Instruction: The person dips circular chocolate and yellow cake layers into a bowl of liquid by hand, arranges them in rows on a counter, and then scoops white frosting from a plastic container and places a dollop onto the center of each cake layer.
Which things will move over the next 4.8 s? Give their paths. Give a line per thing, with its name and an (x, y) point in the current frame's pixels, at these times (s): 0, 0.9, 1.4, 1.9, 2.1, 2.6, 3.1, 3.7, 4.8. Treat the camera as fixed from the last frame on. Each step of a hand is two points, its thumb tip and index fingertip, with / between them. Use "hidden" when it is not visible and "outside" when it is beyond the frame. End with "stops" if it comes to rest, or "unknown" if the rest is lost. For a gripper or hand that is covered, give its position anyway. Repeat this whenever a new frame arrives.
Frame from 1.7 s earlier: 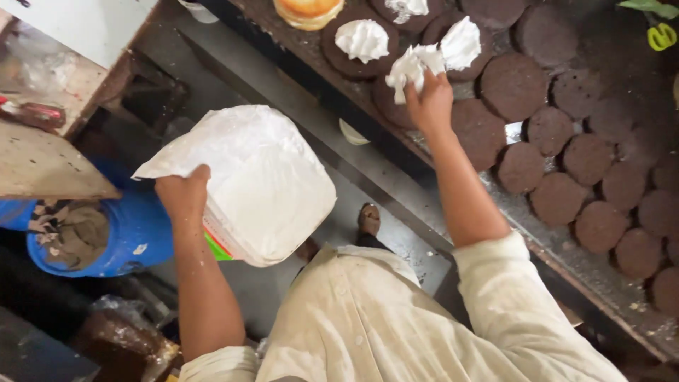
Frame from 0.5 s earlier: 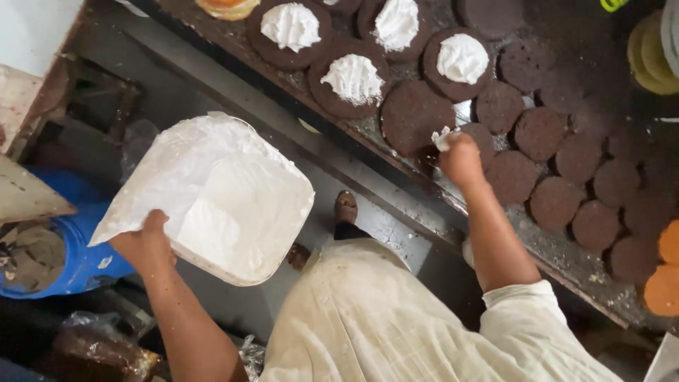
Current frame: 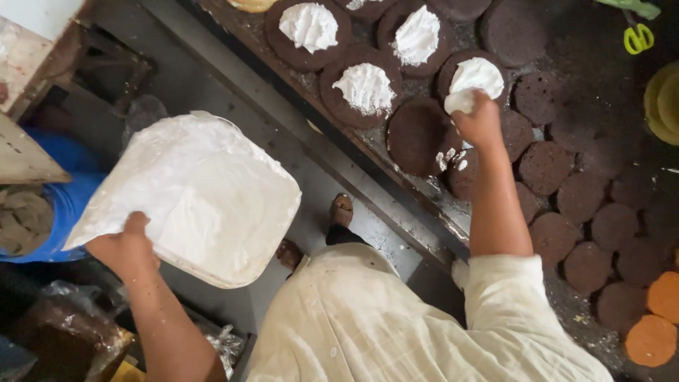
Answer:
white plastic frosting tub with green label: (204, 199) (176, 230) (145, 306) (220, 279) (247, 273) (289, 241) (296, 229) (293, 238) (265, 291)
left hand: (145, 212)/(112, 197) (137, 228)/(135, 239) (102, 332)/(113, 340) (184, 297)/(163, 295) (201, 295)/(168, 286) (244, 268)/(222, 257) (256, 262)/(233, 252) (249, 260)/(217, 246) (237, 293)/(231, 306)
right hand: (461, 109)/(476, 88) (135, 270)/(128, 261) (178, 269)/(185, 274) (284, 234)/(266, 227) (390, 182)/(389, 168) (466, 186)/(473, 177) (518, 149)/(521, 142) (511, 198)/(524, 185) (251, 288)/(247, 278)

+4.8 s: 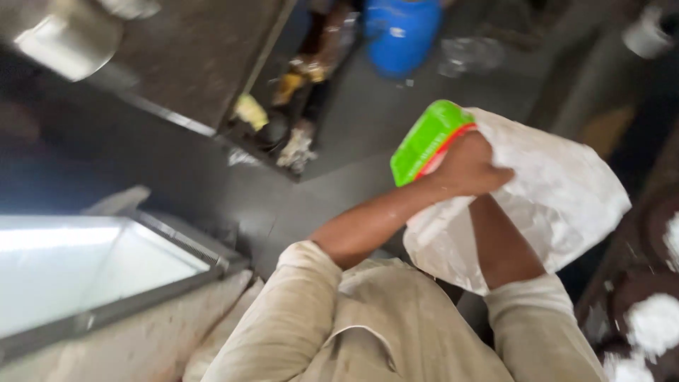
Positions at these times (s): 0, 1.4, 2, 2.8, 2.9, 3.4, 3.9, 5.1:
white plastic frosting tub with green label: (507, 196) (513, 259) (512, 267) (515, 263) (514, 261) (510, 242) (514, 267) (511, 252)
left hand: (507, 172)/(478, 168) (512, 222)/(516, 191) (505, 237)/(510, 207) (512, 229)/(513, 202) (511, 225)/(509, 198) (503, 205)/(519, 176) (506, 237)/(482, 225) (493, 213)/(491, 182)
right hand: (416, 182)/(418, 176) outside outside outside outside outside (403, 185)/(403, 173) outside

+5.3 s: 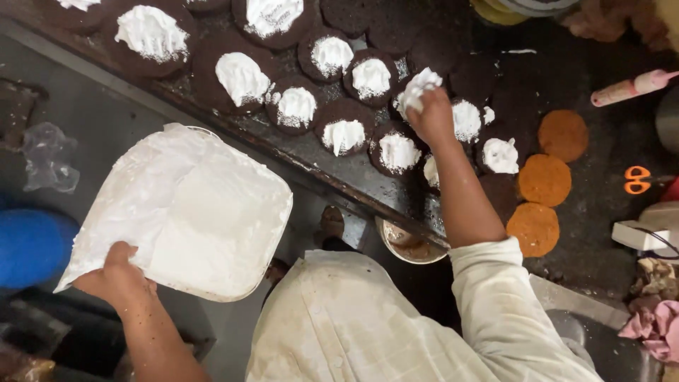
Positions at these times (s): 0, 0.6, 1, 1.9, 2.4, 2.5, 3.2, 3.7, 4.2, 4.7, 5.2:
white plastic frosting tub with green label: (187, 213) (205, 211) (215, 221) (230, 226) (254, 267) (236, 286) (220, 251) (235, 235) (241, 236) (247, 247) (213, 267)
left hand: (129, 247)/(95, 237) (146, 236)/(117, 228) (153, 240)/(124, 224) (173, 261)/(151, 257) (196, 281)/(177, 270) (183, 293)/(163, 282) (173, 261)/(164, 276) (181, 272)/(140, 262) (189, 278)/(174, 282) (198, 285)/(162, 282) (162, 304)/(131, 310)
right hand: (411, 106)/(421, 96) (502, 193)/(503, 195) (506, 237)/(505, 240) (544, 212)/(527, 205) (239, 241)/(225, 230) (233, 247)/(224, 239) (281, 280)/(261, 277) (530, 195)/(544, 183) (563, 207)/(566, 191) (526, 138)/(541, 114) (503, 140)/(504, 138)

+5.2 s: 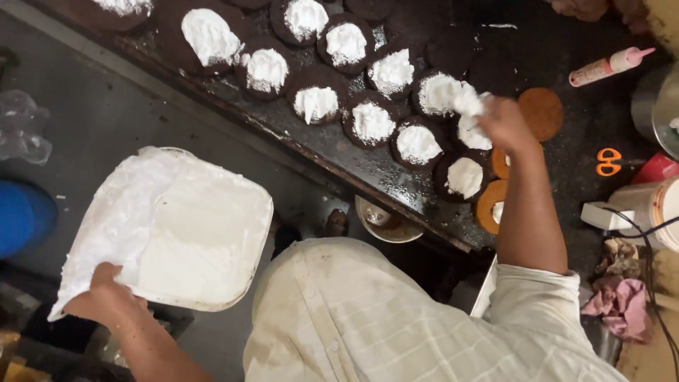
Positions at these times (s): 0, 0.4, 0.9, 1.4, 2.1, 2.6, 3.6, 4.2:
white plastic frosting tub with green label: (173, 230) (133, 208) (132, 191) (137, 190) (133, 201) (122, 219) (111, 207) (128, 203)
left hand: (115, 263)/(83, 268) (76, 239)/(55, 237) (72, 222)/(62, 217) (77, 220)/(41, 218) (70, 224)/(38, 215) (59, 237)/(23, 222) (43, 234)/(40, 241) (64, 234)/(55, 240)
right hand: (475, 114)/(476, 112) (545, 30)/(559, 37) (380, 20)/outside (309, 53)/(309, 40) (314, 129)/(330, 117) (308, 133)/(311, 121) (339, 37)/(361, 26) (289, 59)/(292, 57)

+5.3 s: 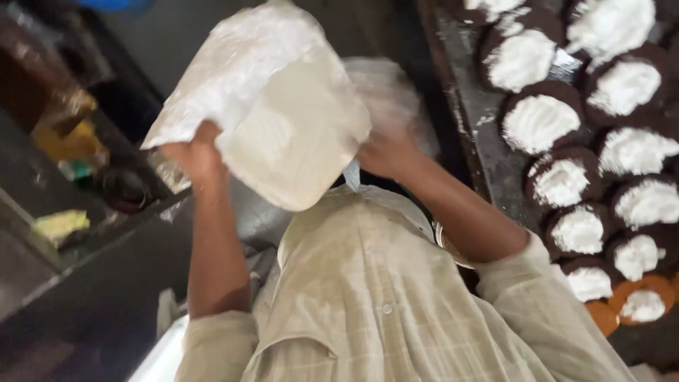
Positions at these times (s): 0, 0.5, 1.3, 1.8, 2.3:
white plastic frosting tub with green label: (271, 106) (245, 115) (260, 142) (255, 132) (188, 134)
left hand: (213, 127)/(194, 110) (201, 138)/(181, 123) (247, 177)/(238, 174) (209, 165)/(203, 158) (194, 207)/(174, 169)
right hand: (378, 133)/(383, 112) (320, 179)/(310, 148) (363, 151)/(363, 156) (312, 142)/(314, 133) (257, 129)/(257, 113)

